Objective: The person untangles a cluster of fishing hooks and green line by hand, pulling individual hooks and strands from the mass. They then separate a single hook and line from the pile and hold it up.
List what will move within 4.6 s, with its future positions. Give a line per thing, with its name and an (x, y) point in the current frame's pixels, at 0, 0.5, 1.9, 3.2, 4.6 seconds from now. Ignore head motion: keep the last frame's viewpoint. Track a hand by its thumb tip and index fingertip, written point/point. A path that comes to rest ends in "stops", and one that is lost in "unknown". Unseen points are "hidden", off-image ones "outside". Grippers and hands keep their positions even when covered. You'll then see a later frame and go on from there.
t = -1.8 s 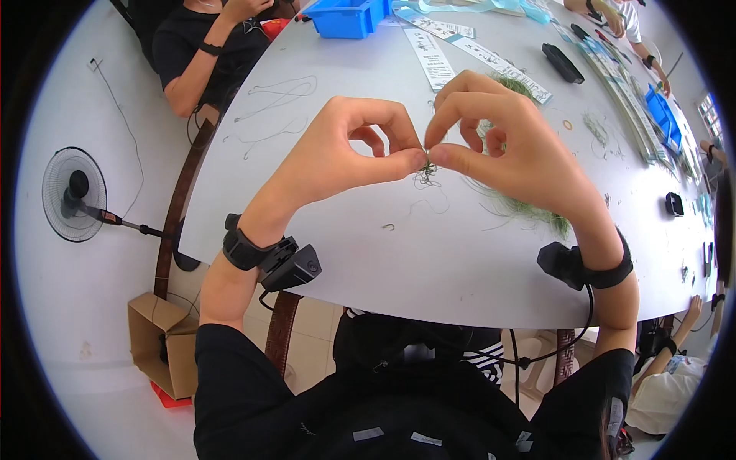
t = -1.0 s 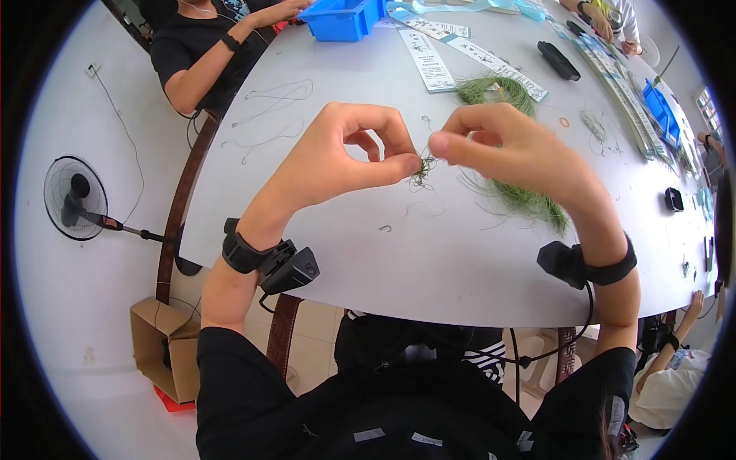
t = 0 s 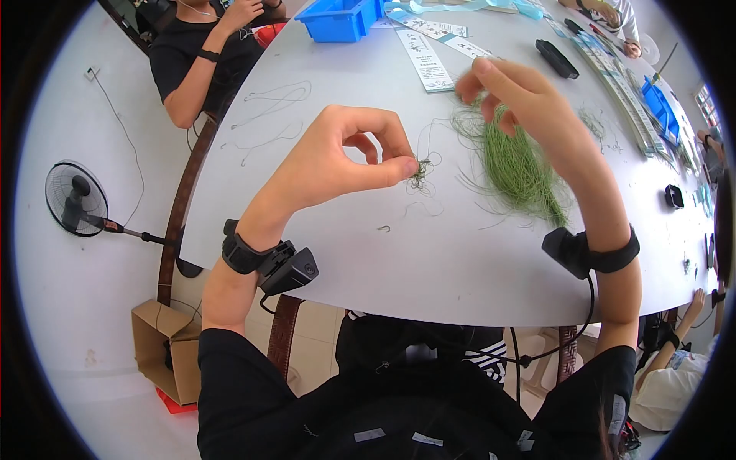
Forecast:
left hand: (409, 169)/(401, 169) (412, 172)/(404, 170) (414, 151)/(401, 154) (419, 171)/(400, 168) (416, 156)/(397, 155)
right hand: (475, 72)/(465, 95) (443, 115)/(444, 135) (468, 80)/(450, 93) (444, 151)/(456, 156) (437, 132)/(449, 158)

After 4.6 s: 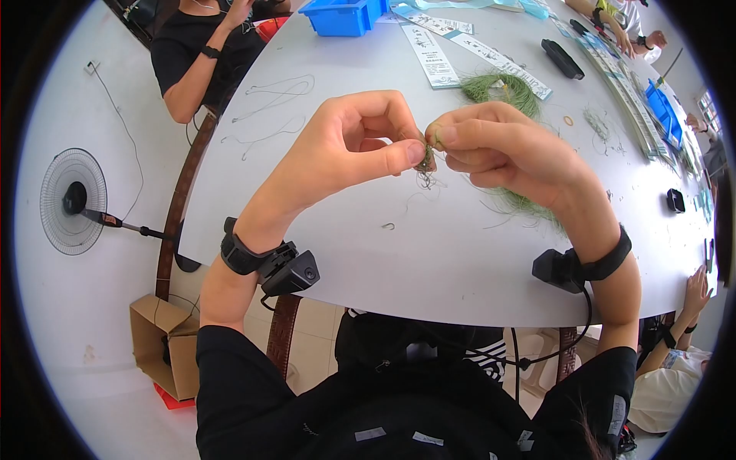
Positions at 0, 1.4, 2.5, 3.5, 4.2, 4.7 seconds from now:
tangled cluster of fishing hooks and green line: (427, 160) (420, 145) stops
left hand: (423, 153)/(403, 152) (415, 135)/(399, 132) unknown
right hand: (445, 129)/(456, 156) (440, 128)/(432, 148) (441, 134)/(428, 147) (452, 133)/(445, 145) (447, 148)/(442, 155) (440, 154)/(441, 162)

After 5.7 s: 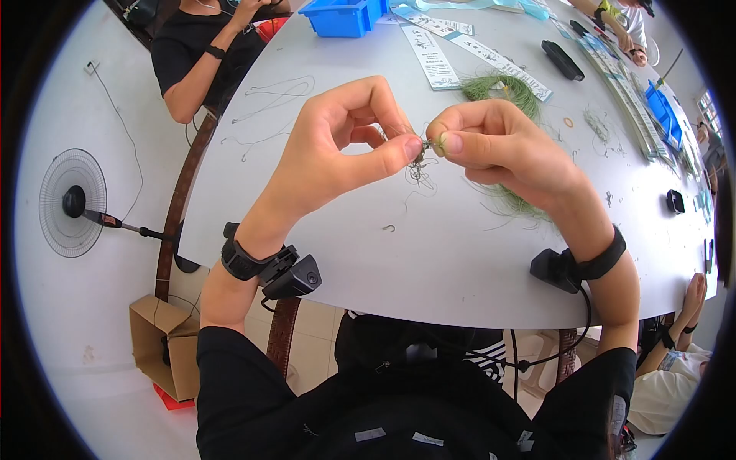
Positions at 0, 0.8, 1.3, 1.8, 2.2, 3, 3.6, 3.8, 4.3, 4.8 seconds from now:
tangled cluster of fishing hooks and green line: (421, 156) (418, 158) (414, 158) (424, 174) (430, 157) (430, 152) (411, 141) (416, 144) (419, 164) (418, 158)
left hand: (415, 147)/(395, 143) (412, 144)/(393, 141) (409, 146)/(386, 144) (430, 166)/(392, 156) (428, 158)/(394, 156) (415, 144)/(399, 145) (404, 119)/(391, 127) (407, 123)/(396, 126) (412, 147)/(404, 143) (409, 134)/(405, 133)
right hand: (440, 140)/(431, 156) (446, 138)/(442, 159) (450, 127)/(448, 133) (465, 147)/(449, 133) (466, 134)/(466, 130) (472, 122)/(470, 122) (435, 159)/(437, 150) (431, 146)/(435, 145) (432, 159)/(443, 155) (437, 157)/(442, 154)

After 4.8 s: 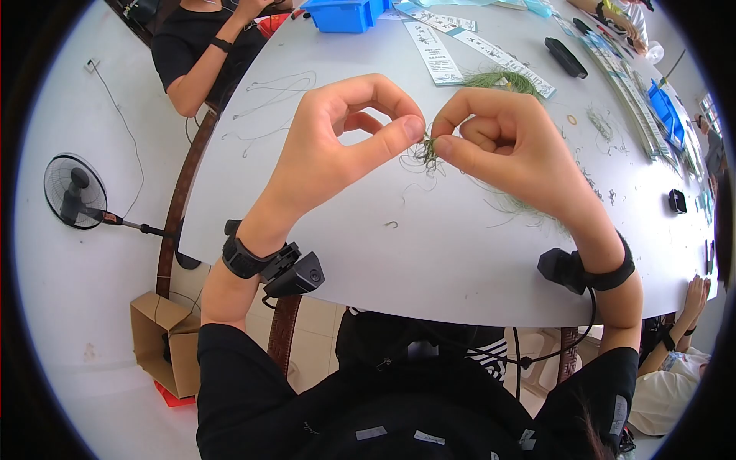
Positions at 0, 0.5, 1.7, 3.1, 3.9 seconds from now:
tangled cluster of fishing hooks and green line: (428, 152) (428, 147) (416, 143) (417, 172) (423, 162)
left hand: (419, 127)/(414, 126) (419, 120)/(414, 122) (417, 108)/(406, 121) (423, 124)/(420, 138) (431, 129)/(423, 148)
right hand: (447, 150)/(452, 148) (450, 146)/(452, 146) (463, 110)/(457, 120) (444, 156)/(424, 152) (445, 141)/(448, 134)

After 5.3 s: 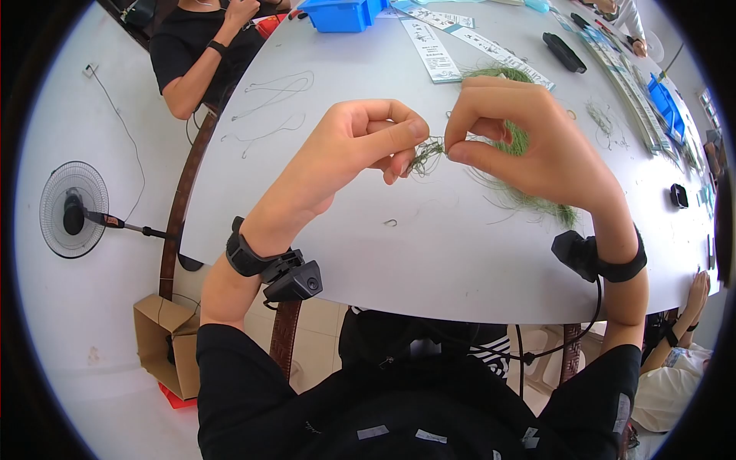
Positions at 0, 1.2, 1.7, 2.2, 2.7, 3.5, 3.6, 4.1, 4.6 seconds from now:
tangled cluster of fishing hooks and green line: (427, 153) (436, 128) (435, 127) (432, 128) (433, 133) (435, 140) (435, 140) (430, 138) (436, 134)
left hand: (426, 120)/(413, 148) (426, 126)/(421, 120) (419, 119)/(412, 129) (419, 118)/(417, 119) (415, 120)/(405, 112) (417, 142)/(414, 132) (417, 141)/(414, 133) (406, 126)/(405, 115) (413, 137)/(412, 123)
right hand: (465, 149)/(472, 142) (457, 122)/(462, 128) (471, 107)/(478, 120) (458, 117)/(456, 120) (456, 124)/(457, 123) (453, 129)/(458, 130) (453, 128)/(458, 129) (451, 130)/(452, 130) (457, 126)/(454, 126)

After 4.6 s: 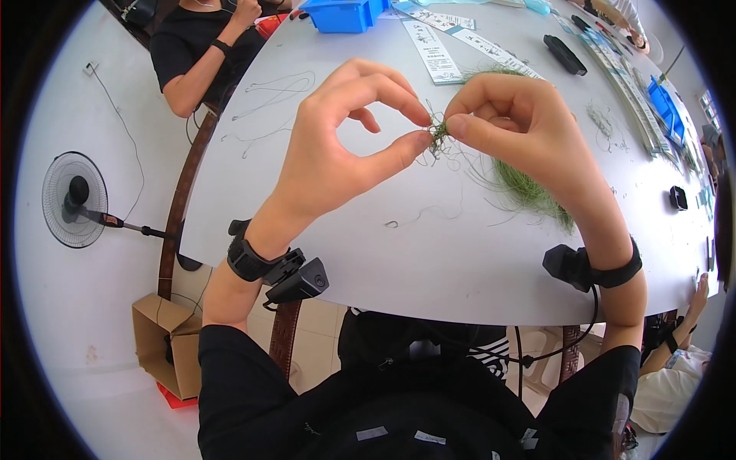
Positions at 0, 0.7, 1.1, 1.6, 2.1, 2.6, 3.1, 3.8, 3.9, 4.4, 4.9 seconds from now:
tangled cluster of fishing hooks and green line: (438, 137) (443, 128) (460, 103) (464, 104) (467, 108) (466, 116) (458, 123) (442, 127) (443, 127) (439, 128) (441, 119)
left hand: (415, 140)/(415, 125) (416, 123)/(414, 113) (397, 100)/(402, 102) (432, 127)/(418, 149) (430, 127)/(425, 136) (401, 92)/(409, 127) (411, 105)/(417, 103) (432, 132)/(425, 124) (429, 130)/(424, 123) (425, 118)/(415, 111) (394, 83)/(396, 94)
right hand: (459, 128)/(456, 128) (464, 117)/(462, 120) (481, 90)/(480, 100) (482, 85)/(481, 100) (485, 96)/(487, 104) (483, 106)/(490, 116) (477, 108)/(483, 128) (465, 118)/(468, 126) (466, 116)/(470, 123) (463, 118)/(465, 124) (470, 113)/(468, 119)

